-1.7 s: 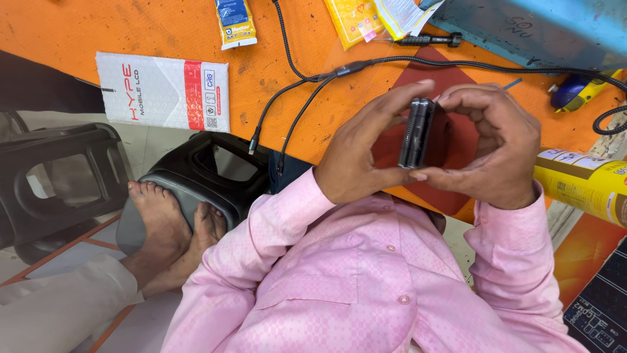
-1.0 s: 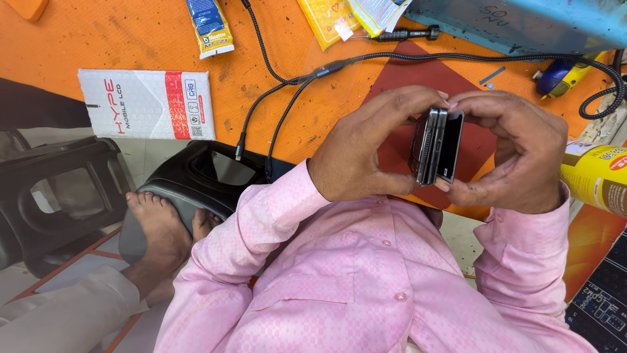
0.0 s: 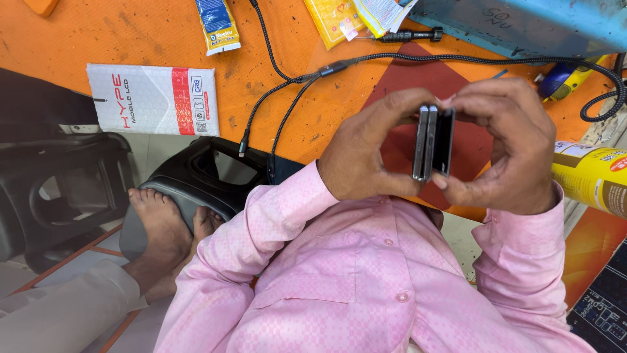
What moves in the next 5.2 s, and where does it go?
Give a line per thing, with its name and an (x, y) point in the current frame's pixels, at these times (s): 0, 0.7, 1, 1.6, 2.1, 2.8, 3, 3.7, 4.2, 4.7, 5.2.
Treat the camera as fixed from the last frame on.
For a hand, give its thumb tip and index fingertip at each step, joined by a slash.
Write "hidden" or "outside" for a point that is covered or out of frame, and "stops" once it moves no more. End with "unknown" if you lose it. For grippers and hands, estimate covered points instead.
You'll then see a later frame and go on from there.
dark foldable smartphone: (425, 144) (381, 114) (374, 118) (383, 127) (383, 122) (387, 112) (385, 116) (397, 119) stops
left hand: (423, 181)/(426, 101) (387, 125)/(363, 57) (380, 127)/(357, 69) (387, 133)/(367, 80) (392, 129)/(376, 81) (396, 131)/(383, 68) (399, 136)/(386, 68) (408, 139)/(397, 75) (412, 139)/(396, 75) (416, 139)/(398, 77) (416, 141)/(399, 79)
right hand: (426, 167)/(451, 101) (402, 146)/(407, 85) (395, 146)/(397, 88) (402, 143)/(405, 97) (400, 141)/(406, 95) (414, 141)/(431, 85) (409, 152)/(432, 84) (419, 148)/(422, 99) (422, 148)/(421, 101) (425, 150)/(423, 101) (428, 152)/(425, 105)

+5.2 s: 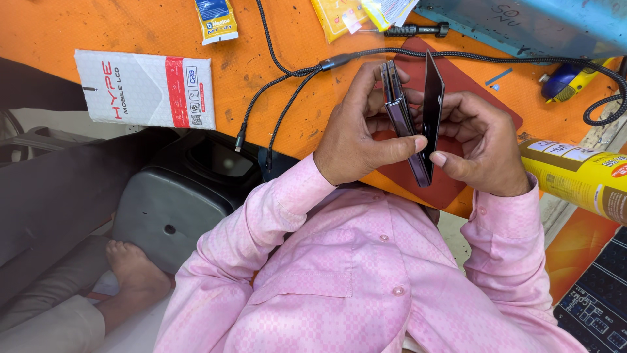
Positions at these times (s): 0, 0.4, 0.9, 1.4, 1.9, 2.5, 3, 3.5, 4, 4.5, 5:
dark foldable smartphone: (404, 124) (404, 123) (404, 124) (412, 128) (420, 177) (420, 117) (412, 152) (405, 141) stops
clear plastic sheet: hidden hidden hidden hidden (363, 66) (363, 66) (363, 66) (363, 66) (372, 57) (337, 51) (370, 52)
left hand: (420, 145)/(403, 78) (420, 145)/(403, 79) (420, 147)/(404, 80) (427, 169)/(414, 89) (416, 206)/(436, 137) (435, 118)/(454, 67) (448, 132)/(441, 120) (354, 74)/(303, 34) (354, 60)/(337, 57) (328, 65)/(313, 57) (343, 93)/(336, 67)
right hand: (432, 156)/(430, 106) (432, 156)/(430, 107) (434, 157)/(432, 106) (433, 170)/(436, 110) (416, 183)/(451, 133) (435, 157)/(499, 105) (436, 168)/(455, 110) (426, 169)/(461, 119) (433, 169)/(463, 124) (436, 173)/(466, 125) (442, 173)/(468, 127)

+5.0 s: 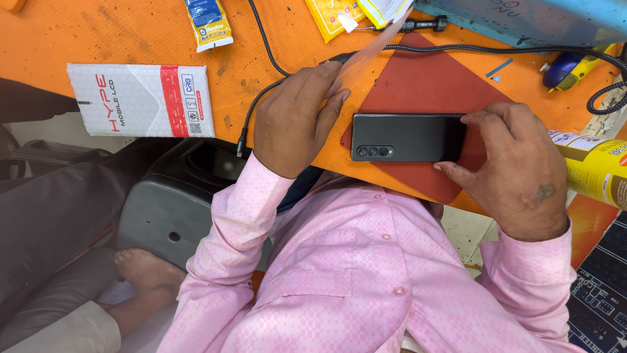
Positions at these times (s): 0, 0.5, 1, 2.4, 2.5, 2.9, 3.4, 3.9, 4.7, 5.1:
clear plastic sheet: (368, 51) (406, 56) (504, 96) (516, 72) (518, 71) (511, 77) (519, 85) (551, 87) (500, 81) (440, 84)
left hand: (343, 93)/(334, 68) (363, 105)/(364, 88) (427, 115)/(431, 99) (430, 112)/(434, 98) (431, 111)/(436, 98) (419, 108)/(422, 104) (426, 107)/(427, 104) (464, 111)/(462, 101) (409, 114)/(415, 113) (365, 113)/(368, 108)
right hand: (446, 170)/(471, 123) (445, 169)/(469, 130) (442, 170)/(475, 132) (437, 168)/(473, 114) (438, 168)/(472, 115) (438, 168)/(467, 116) (437, 165)/(472, 117) (434, 161)/(491, 137) (435, 166)/(470, 120) (442, 171)/(459, 122)

